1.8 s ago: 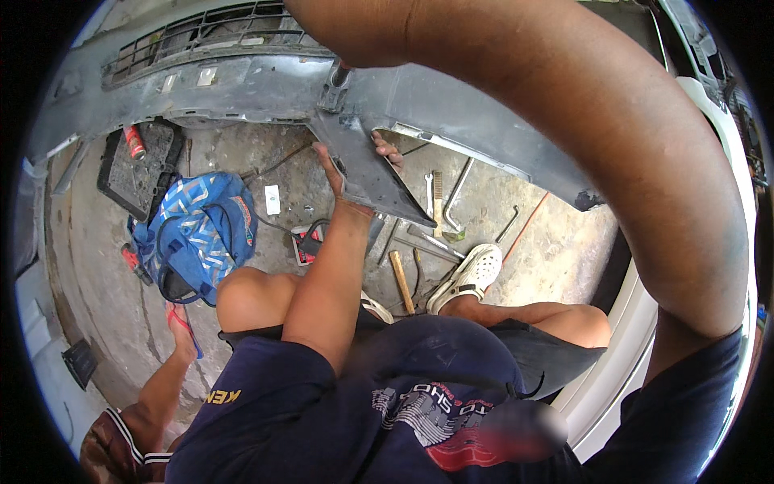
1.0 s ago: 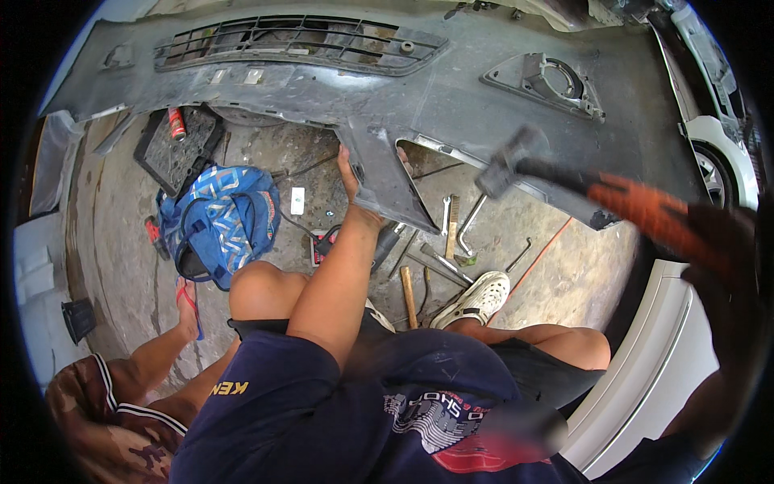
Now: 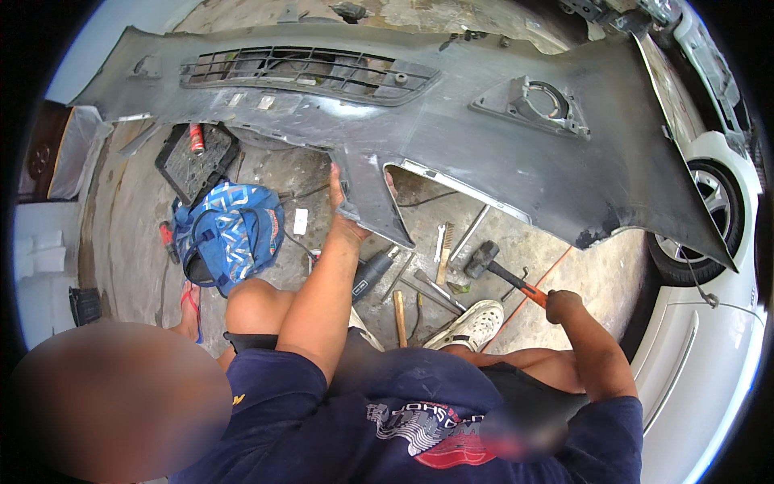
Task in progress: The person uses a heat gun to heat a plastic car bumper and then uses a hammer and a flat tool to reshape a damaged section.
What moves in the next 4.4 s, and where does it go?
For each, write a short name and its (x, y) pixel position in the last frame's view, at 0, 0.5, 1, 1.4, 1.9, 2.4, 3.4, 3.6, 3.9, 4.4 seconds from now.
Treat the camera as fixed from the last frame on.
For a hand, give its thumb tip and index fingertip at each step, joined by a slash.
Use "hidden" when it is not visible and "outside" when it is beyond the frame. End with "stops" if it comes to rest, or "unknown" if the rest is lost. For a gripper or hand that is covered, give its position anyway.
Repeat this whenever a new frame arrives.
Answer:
plastic car bumper: (373, 128) (376, 124) (360, 120) (366, 81) (346, 47) (399, 46) (427, 57) (439, 54) (436, 63) (409, 123)
left hand: (327, 164)/(375, 160) (336, 146)/(375, 156) (322, 130)/(360, 130) (308, 49)/(346, 81) (271, 44)/(263, 5) (344, 1)/outside (413, 8)/(364, 7) (412, 16)/(364, 13) (352, 61)/(336, 25) (292, 144)/(273, 115)
right hand: (549, 307)/(548, 298) (468, 199)/(465, 181) (462, 188)/(469, 179) (496, 152)/(508, 135) (535, 94)/(552, 87) (591, 101)/(602, 98) (524, 76)/(536, 60) (550, 57)/(557, 53) (528, 78)/(535, 68) (486, 183)/(449, 139)

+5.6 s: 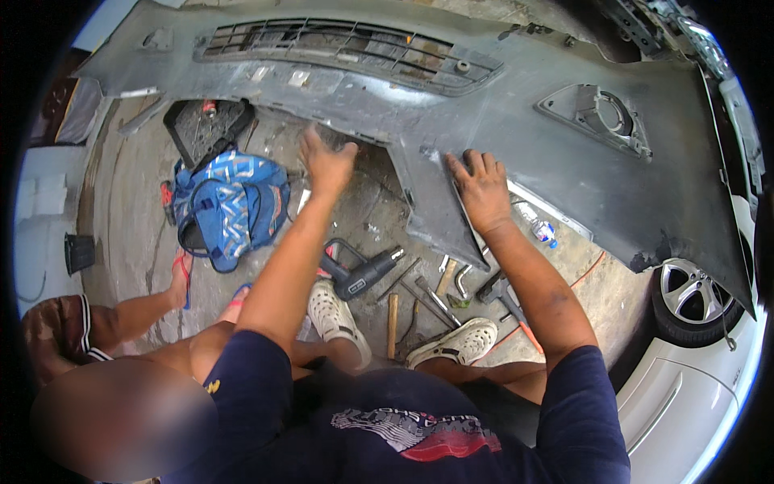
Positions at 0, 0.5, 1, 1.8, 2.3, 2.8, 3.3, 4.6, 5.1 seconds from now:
plastic car bumper: (426, 121) (445, 134) (433, 113) (429, 119) (427, 123) (421, 119) (440, 115) (450, 117) (446, 117)
wooden-handled pick hammer: (392, 327) (392, 327) (399, 341) (438, 123) (439, 127) (421, 104) (427, 133) (447, 136) (450, 150)
left hand: (354, 140)/(337, 125) (419, 167)/(455, 171) (421, 173)/(456, 176) (426, 169)/(450, 175) (424, 169)/(447, 173) (422, 168)/(446, 173) (423, 166)/(445, 170) stops
right hand: (467, 179)/(454, 154) (478, 286)/(471, 275) (404, 333)/(400, 325) (470, 172)/(466, 127) (463, 161)/(456, 118) (453, 151)/(441, 107) (458, 163)/(444, 121) (466, 172)/(469, 135) (466, 171)/(478, 170)

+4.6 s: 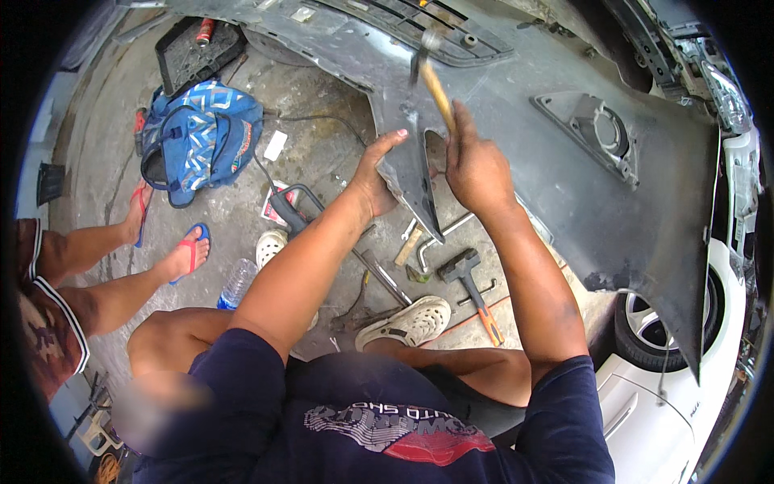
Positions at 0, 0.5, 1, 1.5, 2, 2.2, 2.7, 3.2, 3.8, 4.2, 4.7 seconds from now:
plastic car bumper: (445, 82) (441, 81) (427, 81) (435, 77) (430, 76) (443, 73) (482, 90) (413, 63) (428, 73) (426, 63) (437, 72)
wooden-handled pick hammer: (438, 94) (436, 110) (459, 67) (425, 86) (460, 81) (424, 73) (433, 86) (397, 81) (492, 93) (469, 106) (443, 132)
left hand: (403, 125)/(422, 136) (398, 121)/(425, 134) (389, 121)/(425, 135) (397, 121)/(433, 129) (372, 111)/(414, 126) (384, 112)/(410, 122) (435, 161)/(430, 142) (368, 121)/(388, 125) (374, 125)/(387, 124) (385, 119)/(383, 131) (380, 114)/(385, 126)
right hand: (449, 142)/(462, 105) (449, 141)/(462, 144) (451, 124)/(465, 131) (440, 120)/(454, 127) (437, 131)/(441, 135) (401, 123)/(418, 133) (430, 131)/(435, 140) (390, 122)/(400, 133) (473, 134)/(482, 120) (465, 141)/(471, 127) (446, 153)/(447, 121)

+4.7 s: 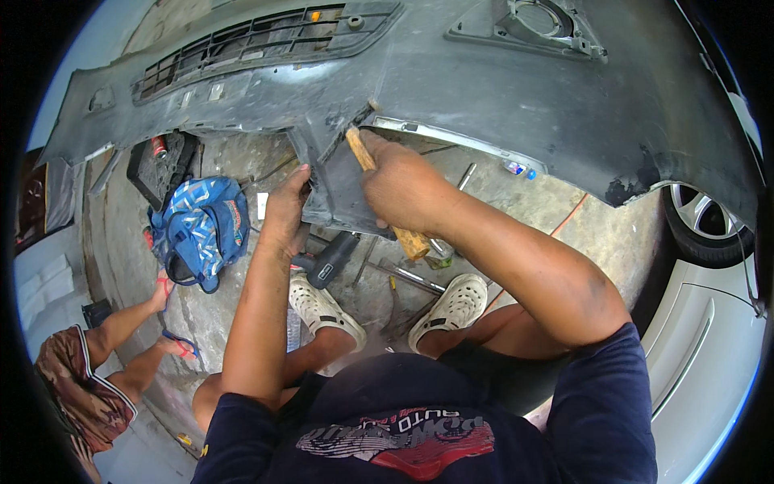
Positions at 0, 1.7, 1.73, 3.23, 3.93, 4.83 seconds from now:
plastic car bumper: (339, 91) (341, 90) (343, 91) (323, 93) (329, 91) (331, 90)
wooden-handled pick hammer: (363, 155) (355, 191) (350, 203) (388, 142) (364, 155) (472, 199)
right hand: (372, 178)/(366, 137) (346, 173)/(357, 152) (345, 176)/(353, 155) (375, 174)/(383, 136) (398, 176)/(380, 141) (495, 219)/(491, 207)

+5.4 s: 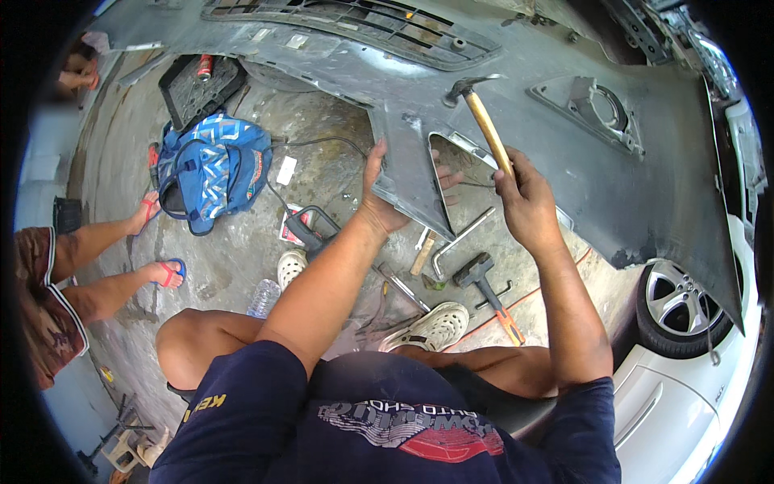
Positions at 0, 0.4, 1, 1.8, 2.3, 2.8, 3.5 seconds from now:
plastic car bumper: (411, 87) (419, 92) (413, 96) (410, 92) (416, 88) (435, 97) (453, 79)
wooden-handled pick hammer: (487, 129) (457, 97) (430, 107) (415, 75) (453, 99) (447, 191) hidden
left hand: (382, 136)/(439, 150) (387, 136)/(436, 151) (388, 138)/(436, 153) (388, 139)/(430, 147) (383, 140)/(421, 146) (378, 154)/(391, 116) (341, 117)/(362, 22)
right hand: (499, 178)/(501, 149) (477, 156)/(475, 103) (459, 151)/(450, 103) (435, 132)/(426, 90) (456, 151)/(465, 135) (448, 248)/(442, 211) (654, 229)/(685, 256)

